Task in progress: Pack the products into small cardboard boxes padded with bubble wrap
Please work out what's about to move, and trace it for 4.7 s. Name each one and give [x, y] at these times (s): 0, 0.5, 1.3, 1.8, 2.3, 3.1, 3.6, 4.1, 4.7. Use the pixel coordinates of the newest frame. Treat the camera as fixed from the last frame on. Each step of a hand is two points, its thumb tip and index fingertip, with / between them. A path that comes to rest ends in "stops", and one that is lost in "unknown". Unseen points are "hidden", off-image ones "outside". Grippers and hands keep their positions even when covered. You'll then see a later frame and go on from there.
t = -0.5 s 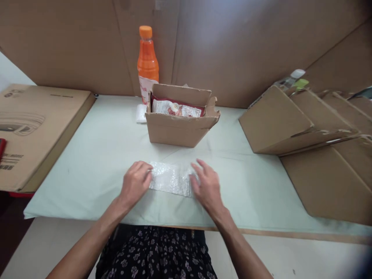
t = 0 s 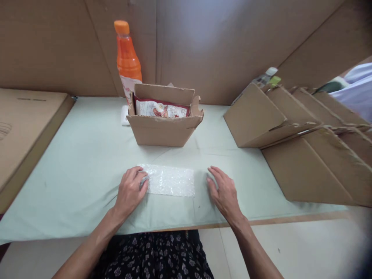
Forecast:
bubble wrap sheet: [169, 181] [169, 189] [158, 174] [154, 185] [153, 190] [151, 199] [187, 126] [162, 124] [166, 121]
left hand: [144, 178]/[147, 175] [145, 164]/[149, 165] [152, 186]/[153, 172] [148, 203]/[154, 193] [147, 202]/[151, 188] [148, 197]/[143, 178] [147, 140]/[147, 113] [144, 126]/[149, 103] [144, 134]/[137, 123]
right hand: [209, 179]/[206, 169] [188, 205]/[188, 186] [176, 204]/[169, 194] [165, 197]/[158, 194] [163, 200]/[157, 195] [160, 205]/[157, 193] [194, 128]/[190, 132] [169, 123]/[168, 125] [190, 134]/[193, 129]

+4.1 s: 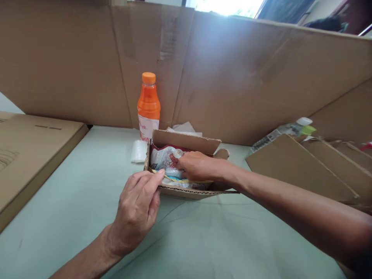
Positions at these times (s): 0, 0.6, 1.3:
cardboard box with snack packets: [185, 169] [181, 168] [119, 209]
bubble wrap sheet: [174, 172] [179, 169] [116, 210]
left hand: [155, 188]/[168, 169] [152, 186]/[145, 166] [83, 276]/[65, 239]
right hand: [183, 172]/[182, 176] [211, 195]/[212, 184] [158, 223]/[160, 199]

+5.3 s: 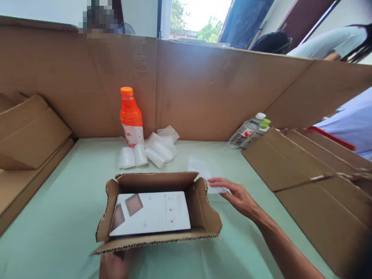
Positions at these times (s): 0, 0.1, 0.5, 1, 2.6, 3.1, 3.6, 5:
cardboard box with white carton: hidden [154, 211] [157, 212] [165, 176] [161, 170] stops
bubble wrap sheet: [205, 174] [215, 198] [215, 198] [215, 198] [215, 198] [215, 198] [162, 269] outside
right hand: [219, 189]/[209, 185] [235, 218]/[223, 204] [195, 232]/[190, 205] [189, 205]/[187, 188] outside/[324, 267] [222, 236]/[216, 218] outside outside

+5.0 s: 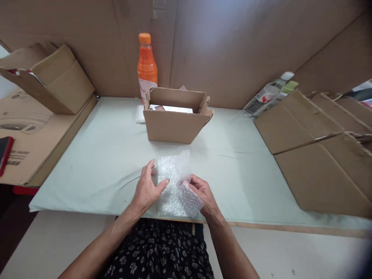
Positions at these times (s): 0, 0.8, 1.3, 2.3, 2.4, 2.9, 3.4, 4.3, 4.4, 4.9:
bubble wrap sheet: [177, 184] [181, 182] [176, 181] [177, 179] [179, 180] [179, 176] [176, 179] [162, 168] stops
left hand: [164, 179]/[155, 162] [163, 180]/[167, 167] [163, 199]/[168, 182] [157, 194]/[158, 193] [158, 189]/[157, 191] [157, 174]/[154, 173] [156, 173]/[155, 175] [150, 186]/[149, 178] [149, 189]/[146, 172] [152, 178]/[152, 168]
right hand: [183, 182]/[182, 185] [176, 176]/[170, 165] [217, 207]/[199, 198] [205, 197]/[203, 182] [203, 195]/[204, 174] [201, 181]/[202, 171] [194, 167]/[194, 167] [172, 193]/[162, 185] [170, 188]/[163, 180] [179, 191]/[171, 184]

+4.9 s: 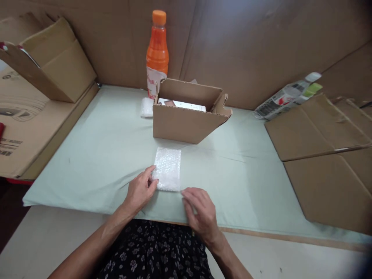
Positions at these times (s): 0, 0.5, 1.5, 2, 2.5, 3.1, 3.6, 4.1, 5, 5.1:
cardboard box with white carton: [188, 114] [188, 114] [188, 114] [188, 114] [189, 114] [189, 118] [182, 122] [176, 140] [41, 120] [44, 117]
bubble wrap sheet: [167, 169] [165, 174] [161, 186] [176, 172] [214, 110] [213, 114] [213, 115] [206, 130] outside [1, 65]
left hand: [155, 179]/[155, 168] [156, 192]/[164, 181] [164, 190]/[164, 180] [164, 173]/[165, 157] [167, 117]/[175, 106] [166, 118]/[176, 107] [156, 127]/[148, 110] [151, 157]/[144, 145] [8, 144]/outside [13, 141]/outside
right hand: [185, 195]/[177, 188] [176, 190]/[168, 185] [170, 194]/[172, 178] [191, 178]/[186, 168] [224, 101]/[224, 108] [214, 114]/[212, 117] [214, 133]/[215, 125] [206, 147]/[206, 149] [49, 104]/[44, 81] [51, 104]/[50, 83]

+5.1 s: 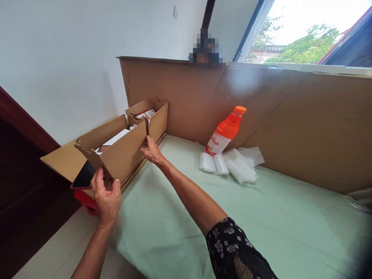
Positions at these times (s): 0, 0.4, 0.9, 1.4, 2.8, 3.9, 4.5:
cardboard box with tissue packs: outside outside outside outside [227, 223] [243, 189] [243, 189]
bubble wrap sheet: hidden hidden hidden hidden [285, 190] [310, 246] [310, 246]
right hand: [140, 150]/[144, 135] [169, 175]/[166, 166] outside outside [309, 210]/[305, 207] [319, 243]/[312, 227] outside

